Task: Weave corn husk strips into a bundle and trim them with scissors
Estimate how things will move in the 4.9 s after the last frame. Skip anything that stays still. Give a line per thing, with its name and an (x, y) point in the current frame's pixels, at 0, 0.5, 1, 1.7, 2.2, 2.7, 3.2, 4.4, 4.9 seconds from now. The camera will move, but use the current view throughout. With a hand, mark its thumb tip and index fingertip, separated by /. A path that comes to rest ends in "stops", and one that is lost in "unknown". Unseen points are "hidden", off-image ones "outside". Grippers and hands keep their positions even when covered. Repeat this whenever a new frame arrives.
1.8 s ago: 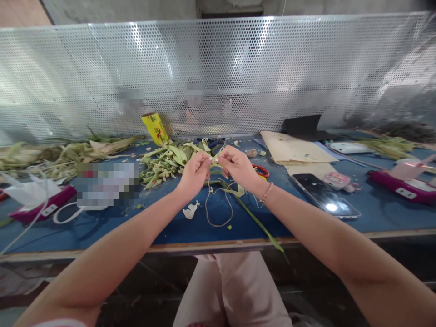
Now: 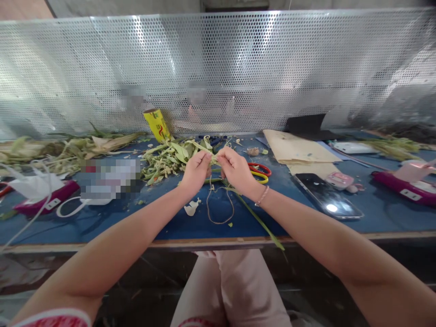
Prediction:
thin twisted husk cord: (219, 223) (220, 222) (220, 223) (220, 223) (220, 223) (219, 224) (220, 222) (219, 224) (209, 224)
left hand: (213, 153)/(204, 165) (214, 156)/(205, 168) (207, 154)/(208, 164) (218, 161)/(212, 160) (215, 160)/(211, 159) (212, 164)/(213, 158) (210, 169)/(208, 158) (210, 156)/(211, 164) (214, 159)/(211, 167)
right hand: (219, 158)/(220, 164) (219, 160)/(222, 164) (220, 154)/(223, 162) (216, 158)/(217, 162) (221, 153)/(219, 157) (218, 168)/(213, 157) (221, 168)/(212, 158) (217, 164)/(215, 155) (214, 164)/(219, 168)

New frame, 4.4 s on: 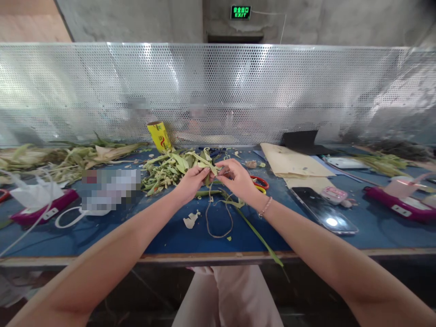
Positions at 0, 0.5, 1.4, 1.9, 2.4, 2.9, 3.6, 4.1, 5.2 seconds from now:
thin twisted husk cord: (219, 237) (209, 237) (217, 247) (219, 247) (219, 247) (219, 247) (219, 247) (226, 258) (228, 262)
left hand: (211, 169)/(212, 176) (215, 172)/(212, 180) (212, 172)/(204, 182) (214, 172)/(210, 176) (219, 174)/(209, 184) (216, 176)/(209, 182) (216, 174)/(212, 172) (216, 175)/(214, 173) (217, 176)/(217, 175)
right hand: (218, 177)/(216, 168) (215, 177)/(220, 180) (218, 179)/(224, 186) (224, 178)/(231, 182) (221, 179)/(227, 186) (220, 182)/(225, 189) (222, 176)/(229, 181) (224, 172)/(228, 168) (224, 167)/(225, 161)

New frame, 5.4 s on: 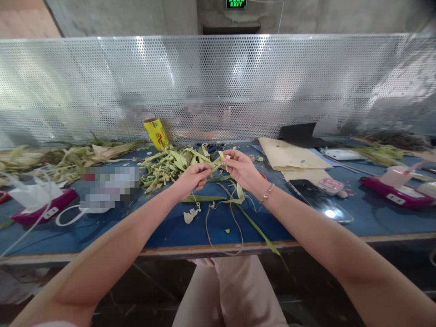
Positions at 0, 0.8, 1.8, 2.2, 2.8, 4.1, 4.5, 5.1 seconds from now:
right hand: (223, 160)/(225, 154) (217, 169)/(220, 158) (226, 156)/(229, 157) (222, 158)/(225, 160) (222, 157)/(224, 162) (214, 169)/(216, 170) (215, 168)/(215, 168) (218, 169)/(216, 161)

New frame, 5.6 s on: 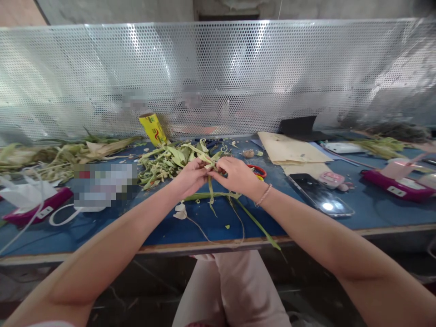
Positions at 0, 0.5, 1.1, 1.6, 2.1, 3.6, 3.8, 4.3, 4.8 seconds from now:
knotted corn husk strips: (212, 168) (211, 171) (210, 168) (210, 167) (209, 167) (211, 167) (210, 166) (211, 166) (213, 182)
left hand: (214, 168)/(212, 164) (220, 170)/(215, 169) (215, 162)/(210, 170) (214, 163)/(210, 173) (209, 165)/(211, 166) (215, 171)/(213, 167) (212, 169)/(212, 165) (212, 170)/(212, 168) (178, 155)/(182, 148)
right hand: (210, 173)/(221, 175) (216, 171)/(218, 177) (215, 170)/(220, 178) (215, 171)/(222, 179) (211, 178)/(214, 151) (215, 165)/(214, 162) (215, 166)/(212, 163) (216, 166)/(212, 166) (219, 174)/(216, 174)

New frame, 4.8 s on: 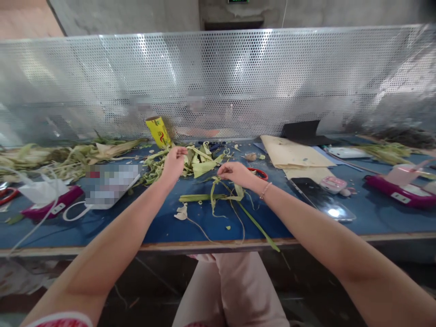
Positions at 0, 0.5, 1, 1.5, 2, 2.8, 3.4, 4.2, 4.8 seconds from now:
wide pale green corn husk: hidden hidden hidden (188, 154) (186, 144) (213, 156) (214, 180) (208, 169) (204, 161)
left hand: (182, 158)/(187, 151) (189, 169)/(188, 160) (188, 167)/(185, 166) (187, 165)/(184, 160) (165, 143)/(173, 143) (204, 162)/(203, 158) (209, 166)/(207, 167) (196, 153)/(191, 156) (189, 148)/(183, 153)
right hand: (222, 176)/(219, 176) (221, 180)/(217, 182) (220, 176)/(216, 179) (220, 177)/(216, 181) (220, 172)/(215, 174) (227, 161)/(231, 174) (216, 171)/(217, 172) (213, 181)/(214, 179) (217, 181)/(215, 178)

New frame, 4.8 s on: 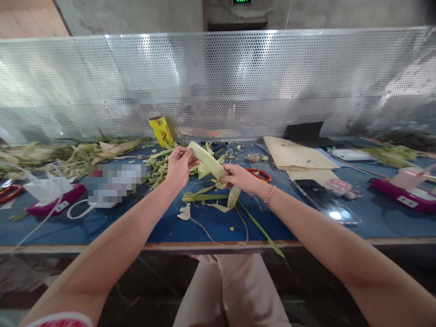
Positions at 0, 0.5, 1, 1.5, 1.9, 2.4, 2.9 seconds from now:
wide pale green corn husk: (208, 161) (198, 157) (184, 150) (184, 156) hidden hidden hidden
narrow corn husk scrap: hidden hidden hidden hidden (194, 164) (176, 145) hidden
left hand: (193, 148)/(187, 152) (177, 152)/(175, 154) (168, 154)/(164, 156) (184, 161)/(177, 147) (197, 168)/(198, 160) (170, 148)/(172, 143) (183, 170)/(189, 161)
right hand: (220, 181)/(218, 178) (227, 173)/(226, 167) (235, 161)/(233, 160) (236, 165)/(233, 164) (234, 167)/(230, 166) stops

